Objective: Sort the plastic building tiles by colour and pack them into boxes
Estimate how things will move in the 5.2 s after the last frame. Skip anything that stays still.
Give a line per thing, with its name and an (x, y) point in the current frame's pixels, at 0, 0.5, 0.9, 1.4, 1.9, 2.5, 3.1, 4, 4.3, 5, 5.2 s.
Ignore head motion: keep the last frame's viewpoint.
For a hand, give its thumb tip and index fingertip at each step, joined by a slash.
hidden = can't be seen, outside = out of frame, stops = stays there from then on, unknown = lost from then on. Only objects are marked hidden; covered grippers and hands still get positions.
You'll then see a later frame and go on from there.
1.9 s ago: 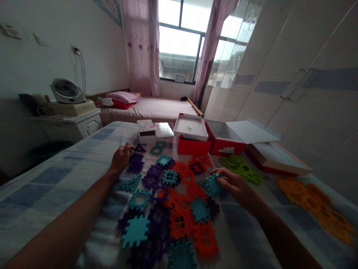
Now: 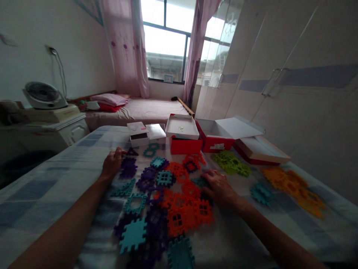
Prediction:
teal window tile: (164, 179) (164, 179) (163, 178) (248, 180) (247, 185) (247, 185) (247, 185) (247, 185) hidden hidden hidden
dark teal square tile: (181, 253) (181, 253) (181, 253) (181, 253) (181, 253) (182, 242) (136, 254) (216, 188) (257, 200) (261, 207) (261, 207)
light teal solid square tile: (133, 235) (133, 235) (133, 235) (133, 235) (133, 235) (133, 235) (130, 234) (214, 185) (257, 197) (258, 200) (258, 200)
right hand: (204, 188)/(200, 180) (176, 179)/(170, 169) (166, 183)/(164, 174) (244, 183)/(244, 175) (198, 265)/(189, 228) (182, 227)/(176, 225) (146, 231)/(139, 233) (223, 182)/(222, 182) (263, 191)/(263, 190) (162, 191)/(157, 184) (150, 184)/(148, 175)

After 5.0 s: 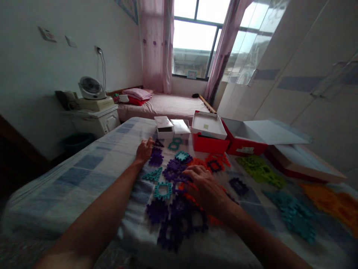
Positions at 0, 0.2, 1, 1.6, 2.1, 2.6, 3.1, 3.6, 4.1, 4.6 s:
small teal square tile: (182, 156) (182, 156) (182, 156) (182, 156) (182, 156) (182, 156) (180, 156) (174, 144) (186, 145) (279, 197)
purple toothed tile: (172, 172) (172, 172) (169, 174) (203, 157) (328, 223) (228, 186) hidden hidden hidden hidden
right hand: (188, 183)/(184, 176) (176, 175)/(174, 167) (168, 179)/(169, 171) (205, 164)/(203, 153) (320, 221)/(321, 212) (229, 192)/(225, 178) (181, 161)/(183, 153) (173, 148)/(176, 141) (185, 150)/(186, 141) (283, 205)/(279, 189)

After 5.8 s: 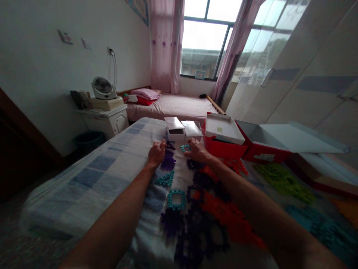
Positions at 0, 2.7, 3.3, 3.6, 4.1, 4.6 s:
teal triangle tile: (165, 180) outside hidden hidden hidden hidden
teal square frame tile: (176, 200) (176, 200) (176, 199) (175, 196) (241, 192) (344, 229)
right hand: (185, 155)/(186, 144) outside (182, 212)/(178, 201) (177, 209)/(177, 193) (249, 188)/(239, 181) outside/(340, 222)

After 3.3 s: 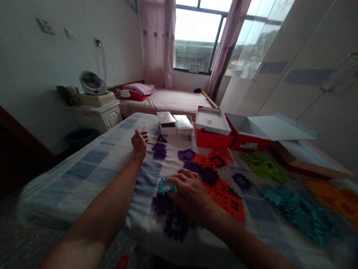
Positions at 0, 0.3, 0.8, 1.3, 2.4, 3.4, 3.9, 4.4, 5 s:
teal square frame tile: (166, 185) (166, 184) (221, 175) (305, 201) hidden hidden hidden hidden hidden
purple square tile: (187, 155) (187, 155) (187, 155) (187, 155) hidden (171, 152) stops
small dark purple square tile: (242, 181) (242, 181) (242, 181) (242, 181) (242, 181) (239, 179) (223, 173) hidden hidden
left hand: (136, 129)/(148, 133) (140, 129)/(150, 134) (146, 130)/(153, 135) unknown
right hand: (172, 195)/(168, 187) (167, 194)/(168, 181) (228, 171)/(221, 167) (321, 201)/(305, 196) (252, 197)/(245, 189) (237, 192)/(237, 182) (220, 160)/(221, 153) unknown

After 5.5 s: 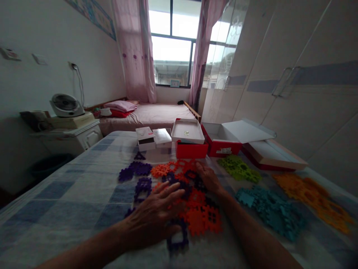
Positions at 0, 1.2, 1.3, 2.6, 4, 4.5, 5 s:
small dark purple square tile: hidden (205, 183) (204, 182) (216, 171) (209, 171) (209, 171) hidden
purple gear tile: (182, 189) (182, 189) (182, 189) (182, 189) (164, 184) (165, 184) (208, 166)
left hand: (180, 231)/(188, 209) (149, 162)/(151, 161) (149, 162)/(152, 161) stops
right hand: (198, 163)/(192, 165) (205, 185)/(206, 182) (206, 182)/(207, 180) (221, 171)/(216, 162) (171, 185)/(170, 184) (176, 181)/(170, 177) (212, 163)/(208, 161)

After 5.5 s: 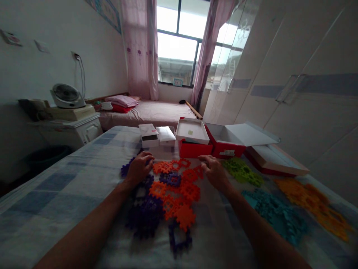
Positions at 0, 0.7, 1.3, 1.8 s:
right hand: (203, 164)/(198, 159) (180, 171)/(176, 173) (164, 178)/(168, 176) (163, 180)/(167, 172)

